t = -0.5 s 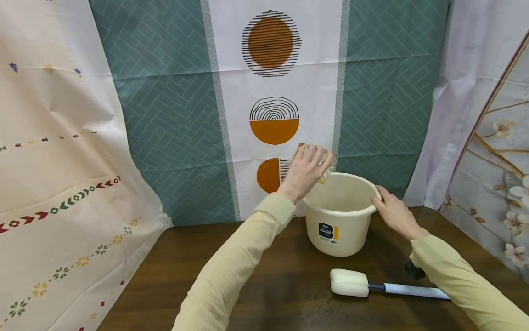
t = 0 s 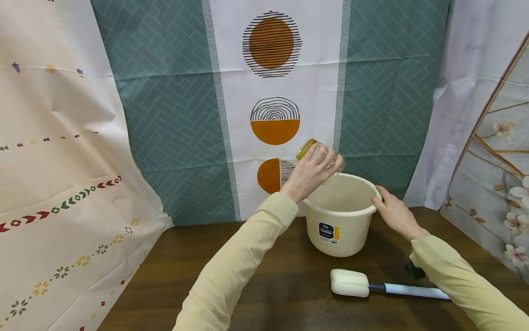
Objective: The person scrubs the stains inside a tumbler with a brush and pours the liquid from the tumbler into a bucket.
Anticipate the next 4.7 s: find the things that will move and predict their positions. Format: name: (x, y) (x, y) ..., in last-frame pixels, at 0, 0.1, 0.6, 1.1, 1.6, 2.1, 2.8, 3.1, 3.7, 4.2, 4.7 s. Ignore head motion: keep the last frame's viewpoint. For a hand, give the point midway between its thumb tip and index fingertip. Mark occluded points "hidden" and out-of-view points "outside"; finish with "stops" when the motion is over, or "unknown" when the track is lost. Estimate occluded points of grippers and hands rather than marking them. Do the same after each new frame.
yellow translucent glass tumbler: (320, 160) (319, 159) (303, 168) (299, 173) (292, 185) (280, 197) (279, 234) (285, 251) (292, 270) (294, 275) (296, 281)
left hand: (329, 158) (327, 157) (311, 166) (297, 173) (289, 179) (276, 191) (276, 231) (281, 250) (288, 270) (290, 276) (293, 280)

